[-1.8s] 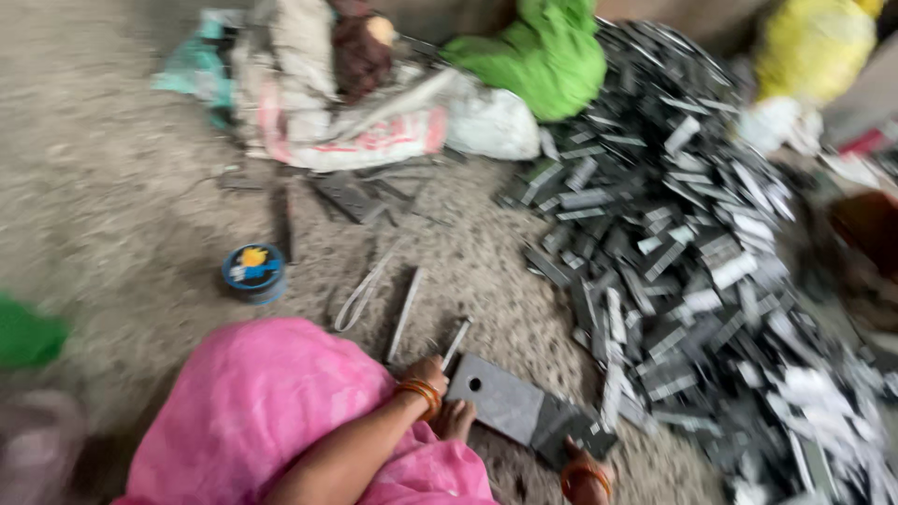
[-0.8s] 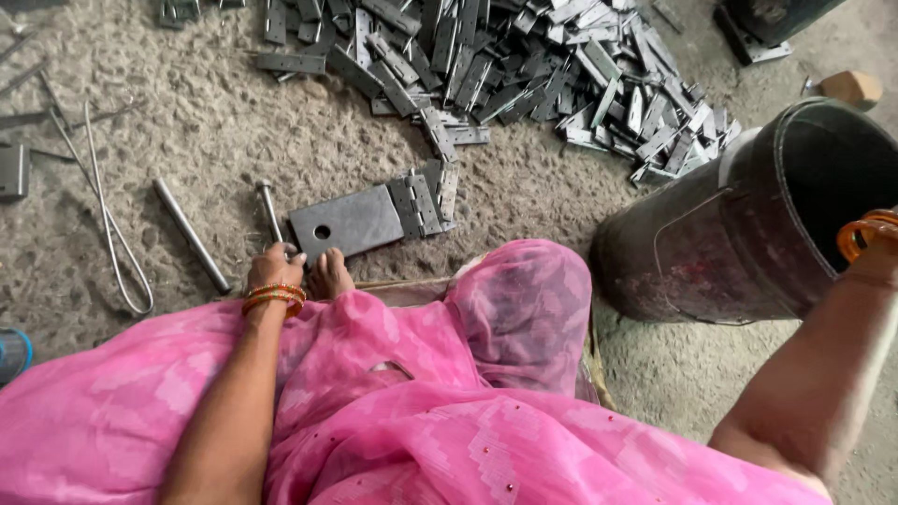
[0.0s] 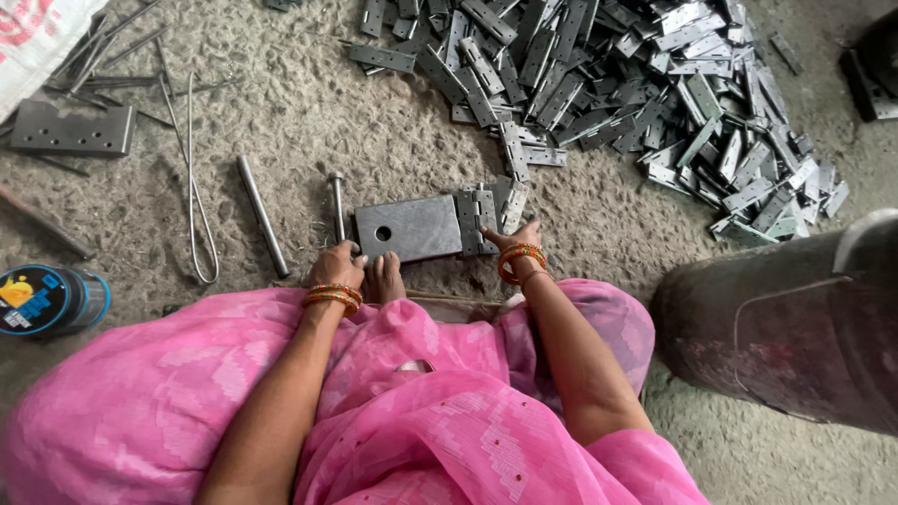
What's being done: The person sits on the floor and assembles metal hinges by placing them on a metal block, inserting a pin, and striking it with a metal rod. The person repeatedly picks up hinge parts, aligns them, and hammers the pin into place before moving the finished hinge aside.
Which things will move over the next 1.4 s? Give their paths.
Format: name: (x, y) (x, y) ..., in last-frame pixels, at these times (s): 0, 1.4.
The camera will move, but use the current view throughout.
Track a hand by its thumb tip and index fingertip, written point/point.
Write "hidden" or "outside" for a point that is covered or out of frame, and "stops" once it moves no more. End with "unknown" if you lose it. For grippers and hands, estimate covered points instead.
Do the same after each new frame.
right hand: (474, 226)/(539, 215) (471, 230)/(500, 224)

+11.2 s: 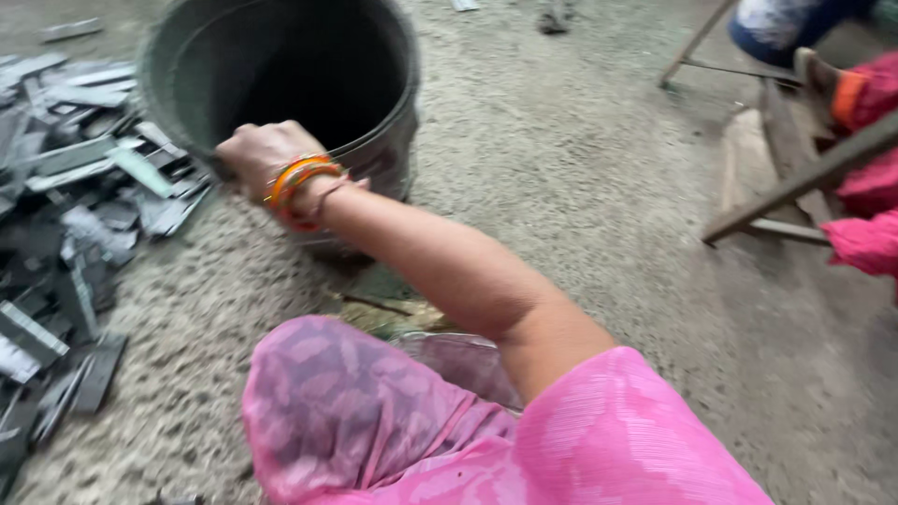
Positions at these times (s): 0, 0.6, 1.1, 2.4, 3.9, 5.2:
steel hinge: hidden outside outside (141, 469) (136, 495) outside
left hand: (191, 481)/(159, 489) outside outside outside outside outside
right hand: (252, 176)/(242, 168) (135, 312)/(118, 306) outside (129, 495)/(118, 456) outside/(132, 480) outside

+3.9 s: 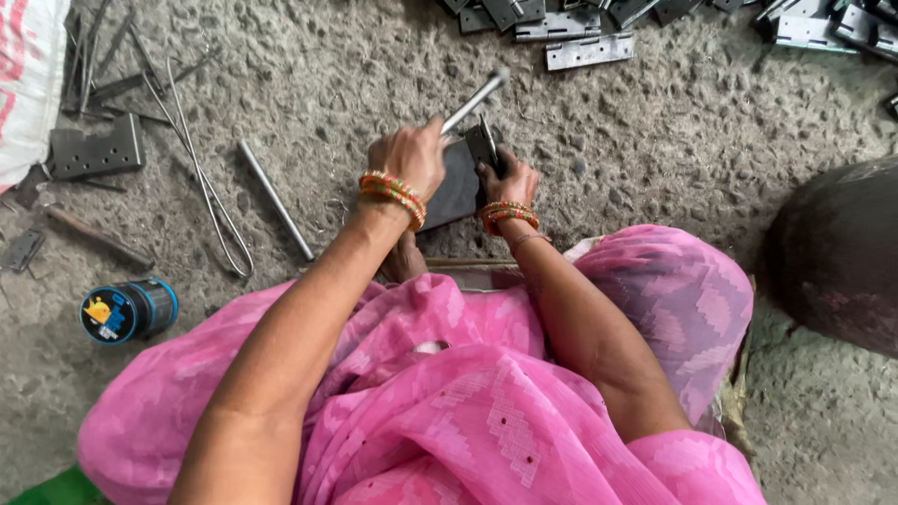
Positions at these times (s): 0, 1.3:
long metal bolt rod: (469, 105) (408, 171)
steel hinge: (483, 146) (447, 178)
left hand: (450, 137)/(445, 127) (381, 204)/(374, 204)
right hand: (474, 158)/(494, 136) (451, 183)/(458, 171)

